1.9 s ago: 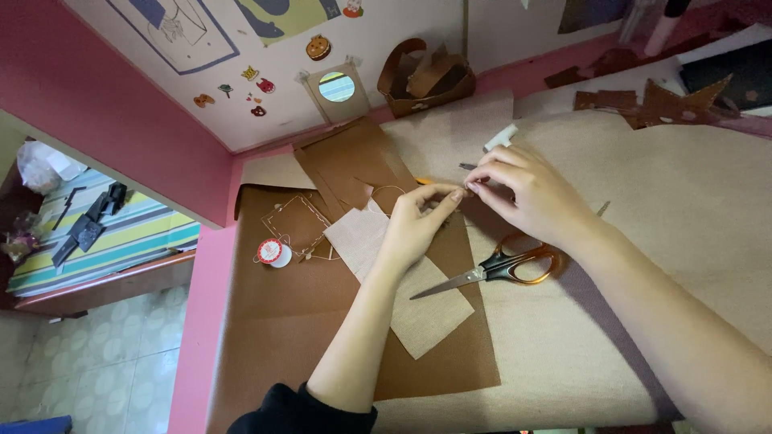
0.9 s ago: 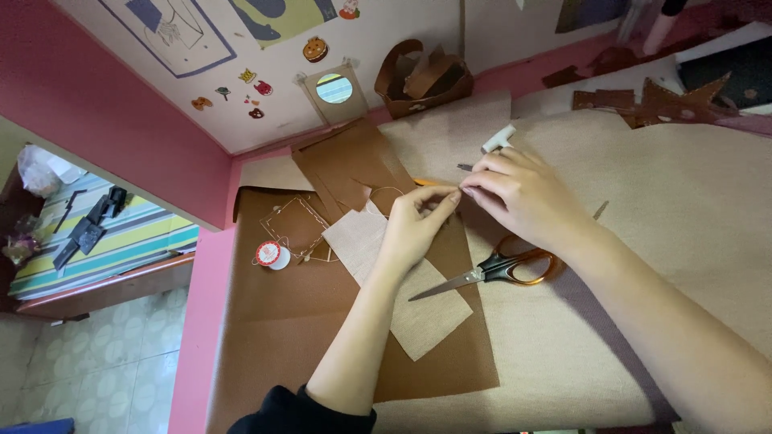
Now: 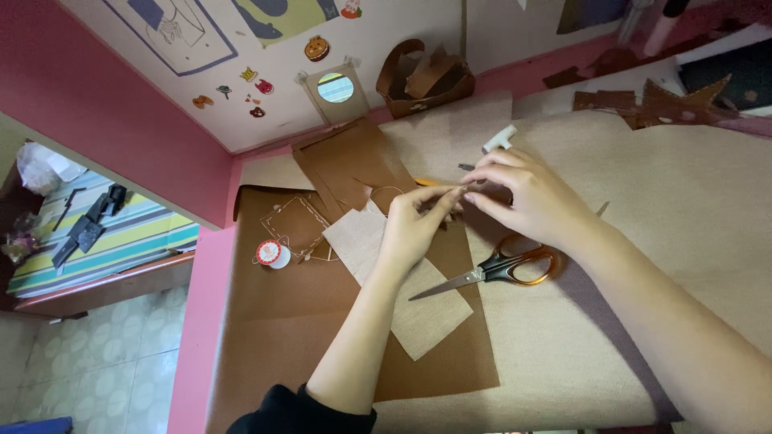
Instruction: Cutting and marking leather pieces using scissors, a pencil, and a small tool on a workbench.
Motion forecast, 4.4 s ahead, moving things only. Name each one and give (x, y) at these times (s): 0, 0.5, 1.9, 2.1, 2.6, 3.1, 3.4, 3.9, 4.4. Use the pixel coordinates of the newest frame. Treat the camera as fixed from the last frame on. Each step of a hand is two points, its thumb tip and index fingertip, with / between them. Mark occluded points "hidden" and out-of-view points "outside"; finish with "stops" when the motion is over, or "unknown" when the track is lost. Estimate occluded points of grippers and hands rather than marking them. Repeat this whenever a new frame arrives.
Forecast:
right hand: (474, 198)/(469, 184) (479, 181)/(476, 175) (479, 172)/(481, 173) (478, 171)/(481, 174) (473, 180)/(470, 181) stops

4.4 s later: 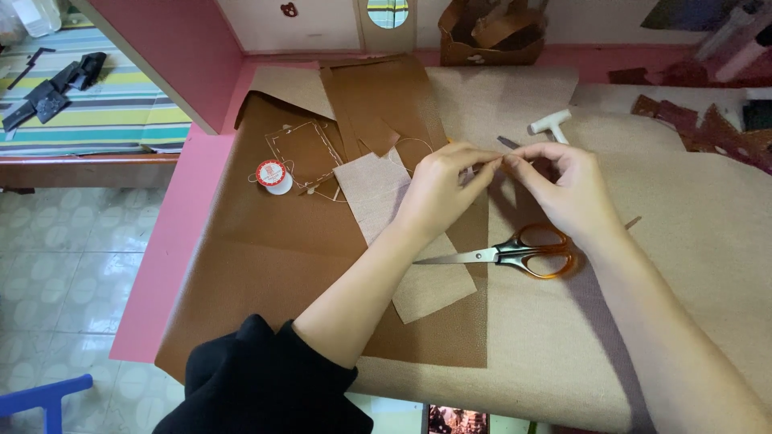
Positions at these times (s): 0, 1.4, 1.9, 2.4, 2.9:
left hand: (495, 165)/(504, 158) (489, 151)/(491, 144) (494, 154)/(496, 147) (494, 159)/(499, 152) (495, 160)/(501, 153)
right hand: (509, 157)/(506, 156) (509, 151)/(508, 140) (511, 147)/(510, 143) stops

